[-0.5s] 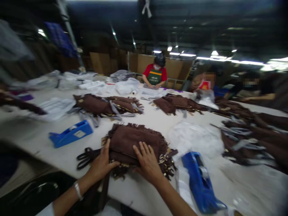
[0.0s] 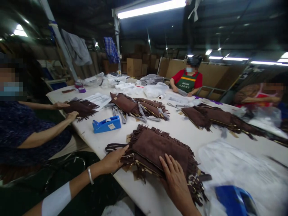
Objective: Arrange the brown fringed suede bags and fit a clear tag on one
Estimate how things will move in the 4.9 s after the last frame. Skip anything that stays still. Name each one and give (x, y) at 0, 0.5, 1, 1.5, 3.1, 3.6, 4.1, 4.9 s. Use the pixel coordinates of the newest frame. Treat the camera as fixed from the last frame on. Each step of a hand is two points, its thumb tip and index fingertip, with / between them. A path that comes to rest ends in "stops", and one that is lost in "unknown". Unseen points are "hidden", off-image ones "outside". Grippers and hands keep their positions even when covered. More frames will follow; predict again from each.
brown fringed suede bag: (161, 150) (163, 144) (166, 149) (169, 143) (157, 133) (168, 142) (167, 144) (167, 147)
stack of brown fringed suede bags: (151, 167) (159, 170) (157, 170) (161, 170) (136, 141) (149, 153) (150, 156) (153, 161)
left hand: (122, 159)/(132, 144) (140, 158)/(143, 142) (145, 169)/(140, 141) (137, 148)/(140, 134) (142, 151)/(144, 145) (133, 151)/(144, 141) (134, 153)/(139, 136) (141, 148)/(138, 129)
right hand: (163, 173)/(162, 157) (175, 161)/(168, 152) (171, 168)/(167, 158) (177, 161)/(173, 152) (116, 122)/(109, 114) unknown

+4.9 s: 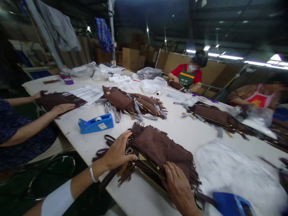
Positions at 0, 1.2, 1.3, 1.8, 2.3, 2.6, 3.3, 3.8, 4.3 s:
brown fringed suede bag: (163, 149) (168, 159) (169, 158) (170, 155) (171, 153) (173, 156) (172, 152) (236, 119) (159, 158)
stack of brown fringed suede bags: (148, 169) (156, 179) (157, 179) (162, 181) stops
left hand: (136, 156)/(133, 134) (139, 153)/(143, 145) (138, 150)/(143, 143) (140, 149)/(146, 141) (139, 151)/(149, 144) (145, 156)/(149, 146) (151, 143)/(153, 141) (191, 137)/(186, 130) unknown
right hand: (164, 176)/(164, 166) (181, 199)/(192, 184) (185, 198)/(192, 182) (201, 199)/(207, 184) (208, 190)/(201, 174) (201, 191)/(198, 192) (199, 170)/(199, 173) outside (146, 158)/(146, 157)

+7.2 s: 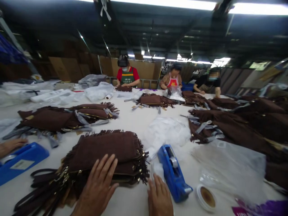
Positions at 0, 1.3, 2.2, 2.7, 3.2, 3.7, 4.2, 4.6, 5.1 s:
small clear plastic tag: hidden hidden (161, 191) outside (127, 207) outside (57, 210) outside outside
left hand: (114, 181)/(116, 162) (85, 185)/(90, 174) (162, 197)/(161, 181) (159, 191)/(162, 183) outside outside outside outside outside
right hand: (150, 190)/(147, 180) (158, 191)/(158, 186) (167, 196)/(164, 191) outside (135, 202)/(140, 212) outside (73, 178)/(82, 176) (59, 185)/(70, 190) (52, 191)/(67, 185)

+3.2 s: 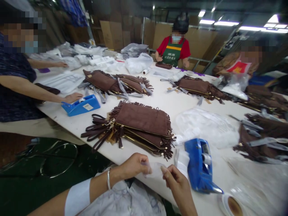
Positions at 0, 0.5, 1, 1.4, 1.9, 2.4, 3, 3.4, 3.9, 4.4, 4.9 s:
small clear plastic tag: (155, 168) (115, 160) (108, 143) (103, 144) (103, 145) (107, 141) (116, 134) (119, 133) (119, 131) stops
left hand: (152, 173)/(148, 171) (113, 164)/(116, 162) (99, 144)/(103, 149) (98, 145)/(97, 149) (98, 147)/(98, 150) (105, 144)/(104, 146) (114, 135)/(116, 138) (115, 131)/(119, 131) (115, 127)/(120, 128) (118, 124)/(118, 128) (116, 123)/(119, 128)
right hand: (163, 169)/(164, 177) (118, 155)/(122, 163) (118, 129)/(123, 131) (111, 129)/(116, 135) (108, 130)/(114, 131) (111, 130)/(117, 134) (120, 134)/(122, 137) (122, 133)/(123, 137) (123, 129)/(124, 133) (122, 127)/(123, 130) (124, 126)/(124, 130)

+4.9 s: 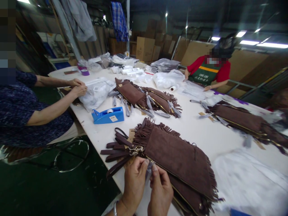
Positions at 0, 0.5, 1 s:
right hand: (156, 167)/(153, 168) (155, 167)/(154, 168) (154, 174)/(150, 168)

